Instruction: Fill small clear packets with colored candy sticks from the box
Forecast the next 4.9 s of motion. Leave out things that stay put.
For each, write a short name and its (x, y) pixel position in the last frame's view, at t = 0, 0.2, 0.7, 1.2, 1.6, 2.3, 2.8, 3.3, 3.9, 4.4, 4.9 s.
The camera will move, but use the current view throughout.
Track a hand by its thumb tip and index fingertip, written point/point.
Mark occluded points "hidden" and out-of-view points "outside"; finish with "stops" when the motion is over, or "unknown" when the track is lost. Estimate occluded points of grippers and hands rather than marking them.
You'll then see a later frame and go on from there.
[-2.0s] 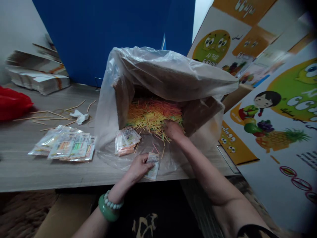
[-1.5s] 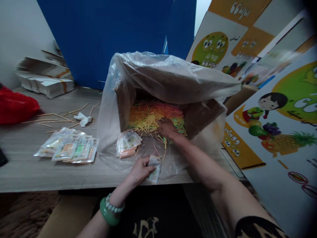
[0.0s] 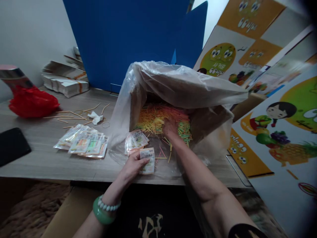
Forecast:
clear printed candy packet: (147, 161) (145, 159) (141, 155) (148, 165) (154, 173) (153, 171) (145, 161) (158, 148) (144, 153) (141, 155) (147, 154)
bunch of yellow candy sticks: hidden (172, 117) (170, 138) (160, 152) (158, 154) (174, 144) (156, 144) (161, 146) (161, 144) (160, 143) (157, 141)
left hand: (153, 160)/(152, 155) (151, 157)/(149, 154) (146, 154)/(144, 149) (155, 177)/(159, 182) (147, 176)/(155, 179) (148, 174)/(154, 178) (148, 164)/(149, 166) (160, 149)/(164, 146) (147, 149)/(146, 146) (146, 153)/(140, 159) (151, 157)/(144, 161)
right hand: (163, 125)/(163, 122) (171, 121)/(168, 119) (170, 141)/(167, 142) (161, 154)/(160, 153) (156, 159)/(159, 153) (171, 144)/(170, 143) (153, 143)/(151, 147) (152, 145)/(150, 146) (153, 149)/(149, 148) (157, 140)/(158, 141) (155, 136)/(156, 138)

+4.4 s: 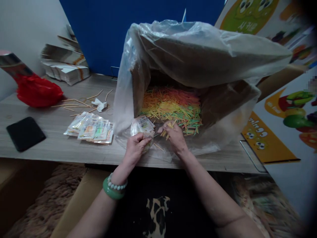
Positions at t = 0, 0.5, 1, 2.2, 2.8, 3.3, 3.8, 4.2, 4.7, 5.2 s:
clear printed candy packet: (147, 141) (153, 140) (154, 144) (152, 144) (153, 137) (157, 133) (149, 133) (132, 147) (132, 143) (104, 135)
bunch of yellow candy sticks: (167, 128) (164, 126) (165, 128) (167, 129) (159, 128) hidden hidden hidden hidden hidden
left hand: (152, 139)/(146, 145) (157, 143)/(150, 147) (158, 143)/(153, 150) (156, 140)/(157, 139) (159, 138)/(158, 145) (156, 127)/(159, 128) (147, 132)/(151, 129) (129, 138)/(133, 134) (130, 138)/(133, 139) (102, 127)/(106, 127)
right hand: (164, 125)/(165, 127) (161, 120)/(162, 123) (161, 122)/(164, 124) (163, 125)/(165, 128) (153, 129)/(156, 131) (171, 116)/(166, 116) (146, 135)/(146, 138) (128, 145)/(129, 150) (133, 138)/(134, 139) (143, 125)/(144, 125)

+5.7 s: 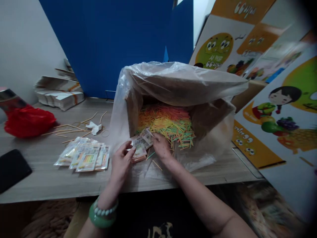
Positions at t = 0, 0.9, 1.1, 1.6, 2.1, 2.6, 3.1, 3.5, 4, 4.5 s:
clear printed candy packet: (147, 138) (155, 152) (156, 152) (156, 154) (150, 156) (158, 153) (152, 149) (151, 157) (152, 158) (152, 161)
bunch of green candy sticks: hidden hidden hidden hidden (184, 123) (164, 143) (161, 149) (161, 151) (163, 149) (170, 146)
left hand: (136, 147)/(134, 142) (161, 151)/(157, 152) (162, 151)/(159, 152) (162, 152)/(159, 152) (157, 154)/(154, 153) (159, 152)/(160, 153) (155, 151)/(155, 149) (155, 154)/(153, 150) (156, 155)/(153, 154) (155, 157)/(150, 163)
right hand: (151, 138)/(148, 141) (184, 123)/(179, 120) (184, 122)/(180, 121) unknown

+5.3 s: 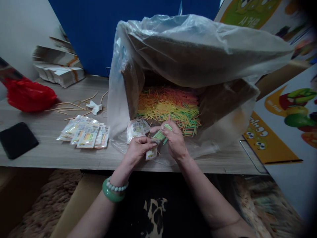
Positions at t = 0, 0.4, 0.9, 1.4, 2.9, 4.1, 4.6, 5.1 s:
clear printed candy packet: (152, 148) (151, 148) (157, 132) (122, 143) (94, 134) (93, 137) stops
clear printed candy packet: hidden hidden hidden hidden (141, 123) (149, 139) (154, 137) (138, 137)
bunch of yellow candy sticks: hidden hidden hidden hidden hidden (190, 111) (166, 128) (166, 129)
left hand: (157, 144)/(152, 146) (157, 143)/(151, 148) (158, 128)/(161, 128) (124, 135)/(125, 136) (92, 122)/(89, 117) (154, 139)/(152, 138) (154, 137)/(155, 132) (143, 139)/(143, 136)
right hand: (161, 126)/(162, 129) (155, 131)/(156, 133) (168, 122)/(165, 120) (153, 142)/(151, 144) (148, 127)/(147, 134) (189, 118)/(188, 116) (163, 134)/(160, 134) (164, 136)/(160, 135)

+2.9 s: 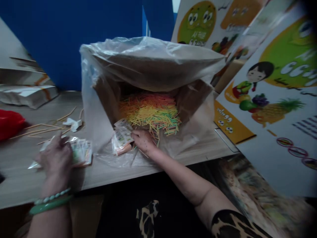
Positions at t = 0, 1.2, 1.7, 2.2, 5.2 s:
clear printed candy packet: (125, 132) (134, 145) (138, 142) (122, 145) hidden
bunch of yellow candy sticks: hidden (170, 111) (149, 131) (150, 132) hidden
left hand: (71, 141)/(67, 135) (138, 144)/(137, 144) (137, 142)/(138, 137) (127, 146)/(127, 143) unknown
right hand: (133, 134)/(133, 140) (170, 118)/(169, 116) (147, 137)/(145, 138) (149, 139)/(147, 139) unknown

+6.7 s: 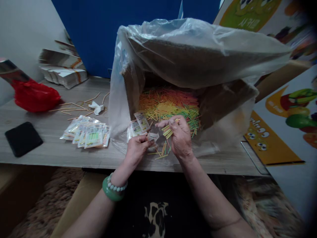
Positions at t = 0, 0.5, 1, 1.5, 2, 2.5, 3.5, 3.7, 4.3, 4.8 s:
clear printed candy packet: (152, 140) (154, 143) (156, 149) (147, 140) (97, 132) (84, 129) (87, 130) stops
bunch of yellow candy sticks: (169, 129) (166, 130) (156, 133) hidden hidden hidden hidden hidden hidden hidden
left hand: (155, 140)/(151, 147) (159, 145)/(152, 150) (160, 144)/(158, 148) (150, 138)/(151, 137) (94, 122)/(92, 125) (80, 122)/(77, 119) (158, 147)/(165, 135) (164, 150)/(164, 151) stops
right hand: (170, 119)/(170, 122) (168, 122)/(168, 124) (153, 134)/(153, 138) (151, 140)/(148, 141) (160, 150)/(158, 153) (160, 144)/(158, 141) (174, 154)/(172, 157) (174, 151)/(171, 151) (169, 121)/(167, 123) (157, 132)/(165, 120)

